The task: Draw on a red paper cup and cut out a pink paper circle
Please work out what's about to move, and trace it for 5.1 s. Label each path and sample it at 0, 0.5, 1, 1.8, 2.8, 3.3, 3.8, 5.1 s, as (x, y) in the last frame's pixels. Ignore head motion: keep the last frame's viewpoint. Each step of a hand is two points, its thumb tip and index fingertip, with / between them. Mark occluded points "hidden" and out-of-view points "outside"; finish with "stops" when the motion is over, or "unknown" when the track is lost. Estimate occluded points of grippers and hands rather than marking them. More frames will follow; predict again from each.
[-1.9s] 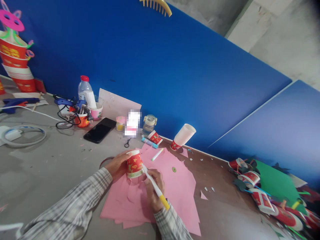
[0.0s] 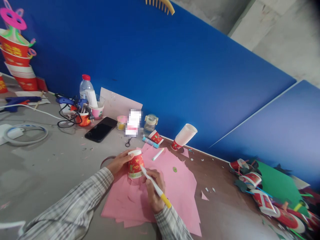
white marker with yellow ends: (156, 186) (157, 189) (157, 185) (157, 185) (155, 186) (154, 187) (159, 188) (152, 192)
yellow marker cap: (166, 201) (170, 203) (167, 200) (167, 200) (163, 200) (164, 202) (169, 203) (162, 207)
right hand: (149, 179)/(147, 174) (150, 182)/(147, 179) (150, 177)/(148, 174) (150, 178)/(147, 174) (147, 177)/(146, 173) (147, 180)/(145, 174) (151, 179)/(149, 175) (146, 182)/(142, 181)

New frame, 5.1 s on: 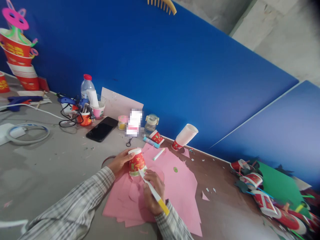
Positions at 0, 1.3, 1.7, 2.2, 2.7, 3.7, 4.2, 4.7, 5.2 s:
red paper cup with gold pattern: (137, 163) (137, 163) (137, 163) (137, 163) (137, 163) (137, 163) (138, 162) (138, 163) (138, 169)
white marker with yellow ends: (153, 191) (153, 191) (156, 192) (158, 187) (157, 191) (159, 192) (167, 182) (167, 166) (161, 166)
yellow marker cap: (163, 207) (164, 206) (169, 207) (168, 202) (169, 206) (170, 207) (168, 200) (161, 173) (151, 171)
right hand: (147, 182)/(144, 180) (146, 182)/(143, 179) (149, 183)/(146, 182) (150, 179)/(148, 175) (150, 182)/(147, 179) (152, 181)/(149, 178) (162, 172)/(161, 164) (165, 169)/(167, 156) (162, 169)/(161, 158)

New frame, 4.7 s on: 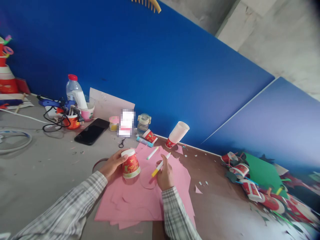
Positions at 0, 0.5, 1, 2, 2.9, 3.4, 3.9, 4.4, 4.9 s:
red paper cup with gold pattern: (130, 164) (131, 170) (131, 191) (132, 196) (129, 206) (131, 198) (132, 186) stops
white marker with yellow ends: (161, 165) (155, 165) (153, 164) (167, 160) (154, 168) (156, 165) (157, 170) (152, 176) (154, 174)
yellow marker cap: (155, 173) (145, 171) (143, 170) (140, 167) (142, 177) (144, 171) (142, 167) (141, 163) (143, 161)
left hand: (128, 157)/(130, 149) (128, 161)/(133, 154) (132, 177)/(142, 171) (136, 186)/(143, 177) (138, 195)/(146, 190) (136, 180)/(145, 178) (131, 168)/(142, 163) stops
right hand: (159, 167)/(160, 155) (156, 168)/(154, 158) (150, 170)/(148, 157) (167, 173)/(165, 154) (155, 162)/(149, 171) (158, 161)/(151, 168) (154, 167)/(149, 167) (146, 172)/(141, 169) (149, 170)/(145, 167)

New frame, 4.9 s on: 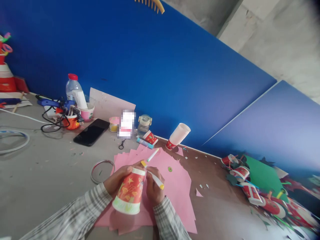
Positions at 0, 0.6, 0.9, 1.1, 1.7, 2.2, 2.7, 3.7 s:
red paper cup with gold pattern: (130, 191) (131, 200) (130, 200) (133, 181) (131, 170) (131, 171) (129, 189) (132, 175)
white marker with yellow ends: (154, 178) (156, 178) (156, 179) (169, 168) (162, 158) stops
yellow marker cap: (143, 163) (145, 166) (145, 166) (162, 153) stops
white marker with green ends: (153, 155) (153, 155) (153, 155) (153, 155) (153, 155) (148, 156) (153, 163) (168, 159)
left hand: (130, 169)/(141, 166) (138, 179)/(144, 179) (138, 178)/(144, 180) (131, 167)/(138, 160) (128, 159)/(131, 154) (131, 160)/(134, 156) (132, 171)/(140, 168) (134, 163)/(135, 158)
right hand: (149, 173)/(145, 169) (150, 174)/(146, 170) (150, 174)/(145, 172) (164, 165)/(162, 158) (159, 162)/(156, 158) (150, 152)/(151, 155) (156, 156)/(157, 163) (172, 156)/(171, 163)

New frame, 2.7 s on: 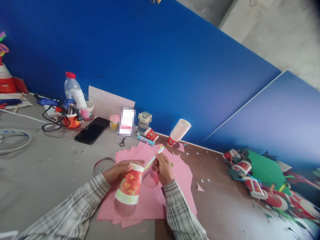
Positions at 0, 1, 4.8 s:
red paper cup with gold pattern: (130, 184) (133, 170) hidden
white marker with green ends: (153, 159) (168, 154) (146, 176)
left hand: (132, 167)/(140, 164) (134, 159)/(136, 154) unknown
right hand: (156, 152)/(157, 159) (172, 152)/(172, 158) (142, 179)/(142, 173)

